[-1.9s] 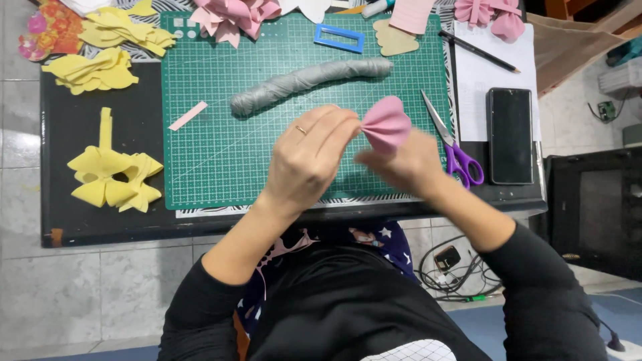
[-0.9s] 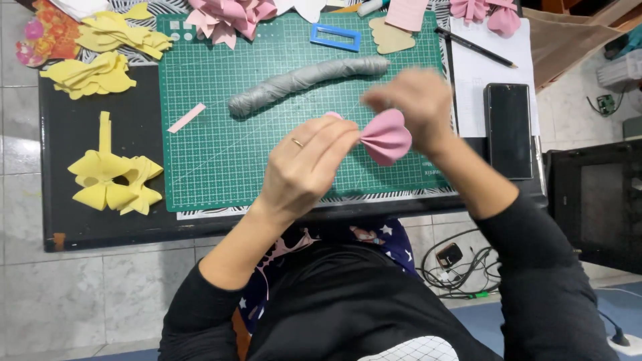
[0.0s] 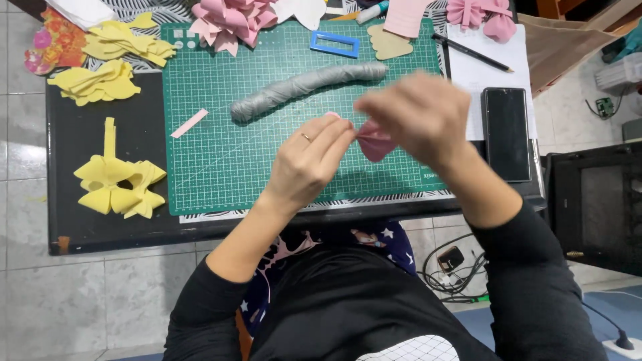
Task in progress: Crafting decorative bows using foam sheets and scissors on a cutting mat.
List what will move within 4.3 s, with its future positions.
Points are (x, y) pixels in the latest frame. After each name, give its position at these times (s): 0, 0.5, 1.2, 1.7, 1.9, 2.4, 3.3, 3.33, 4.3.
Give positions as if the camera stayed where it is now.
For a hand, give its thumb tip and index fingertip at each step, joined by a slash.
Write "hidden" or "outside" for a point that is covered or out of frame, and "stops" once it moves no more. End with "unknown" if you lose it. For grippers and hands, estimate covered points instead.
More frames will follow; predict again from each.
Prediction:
pink foam bow: (369, 138) (351, 115) (369, 139) (370, 147) (371, 151) (364, 154) (356, 158) (355, 159) (340, 165)
left hand: (353, 123)/(355, 124) (338, 113)/(335, 112) (350, 132)/(350, 130) (351, 133)/(357, 136) (353, 141)/(356, 139) (350, 149)/(353, 145) (346, 162)/(350, 159) (345, 161)/(350, 160) (334, 153)/(332, 155)
right hand: (365, 105)/(364, 101) (350, 145)/(346, 142) (365, 88)/(346, 101) (347, 125)/(347, 125) (356, 124)/(348, 113) (351, 140)/(351, 136) (358, 142)/(358, 152) (358, 144)/(358, 151) (350, 170)/(348, 168)

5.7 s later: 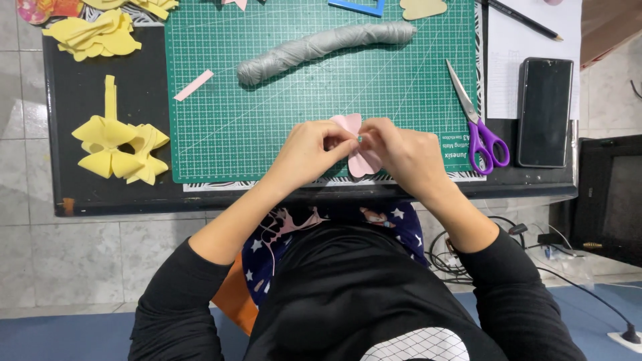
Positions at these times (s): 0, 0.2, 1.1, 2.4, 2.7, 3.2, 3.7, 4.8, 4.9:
right hand: (370, 131)/(367, 128) (368, 137)/(365, 128) (360, 135)/(363, 135) (355, 133)/(358, 132) (356, 131)/(358, 130) (362, 142)/(370, 121) (359, 139)/(364, 135) stops

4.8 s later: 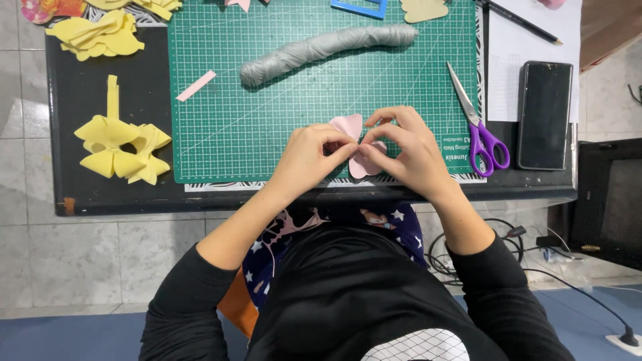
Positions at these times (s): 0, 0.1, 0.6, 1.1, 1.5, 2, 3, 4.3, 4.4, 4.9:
left hand: (353, 151)/(355, 149) (352, 151)/(355, 149) (352, 151)/(354, 148) (349, 147)/(351, 149) (352, 145)/(351, 145) (350, 146)/(349, 149) (331, 134)/(324, 145) (352, 149)/(353, 147) stops
right hand: (361, 143)/(365, 143) (362, 143)/(365, 142) (358, 142)/(359, 129) (359, 139)/(356, 141) (361, 137)/(358, 137) (360, 137)/(359, 134) (365, 147)/(371, 150) (364, 142)/(365, 133) (358, 148)/(363, 130) (359, 140)/(360, 139)

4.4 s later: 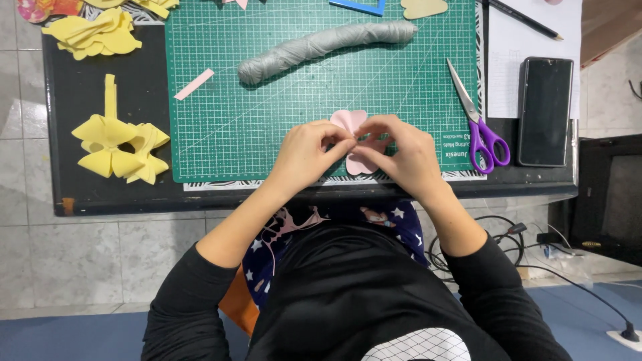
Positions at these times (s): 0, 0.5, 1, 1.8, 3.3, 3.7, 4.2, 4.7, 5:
purple-handled scissors: (476, 123) (476, 123) (476, 123) (476, 123) (476, 123) (476, 121) (421, 165) (415, 163) (416, 163)
right hand: (356, 146)/(361, 128) (356, 138)/(357, 137) (358, 140)/(359, 138) (359, 144)/(363, 143) (397, 137)/(399, 131) (486, 155)/(495, 116) (419, 188)/(447, 163) (416, 188)/(443, 160) (417, 188)/(441, 159)

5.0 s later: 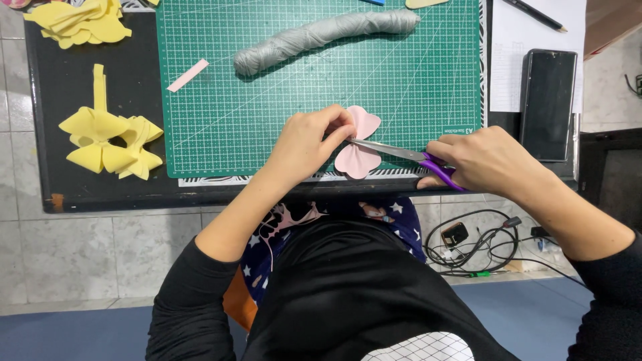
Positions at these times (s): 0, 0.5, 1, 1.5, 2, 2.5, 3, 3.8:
pink foam bow: (357, 142) (357, 143) (356, 153) (355, 148) (355, 148) (353, 145) (359, 146) (366, 152)
purple-handled scissors: (418, 157) (465, 130) stops
left hand: (352, 129)/(349, 131) (351, 124)/(355, 125) (367, 121)/(371, 120) (302, 34)/(300, 29) (242, 45)/(225, 44) (365, 178)/(358, 151) (341, 139)/(340, 167) (354, 143)/(366, 162)
right hand: (419, 183)/(444, 153) (470, 155)/(475, 127) (369, 137)/(375, 120) (464, 186)/(466, 175) (488, 232)/(484, 215) (374, 125)/(367, 124) (381, 129)/(383, 117) (374, 153)/(377, 157)

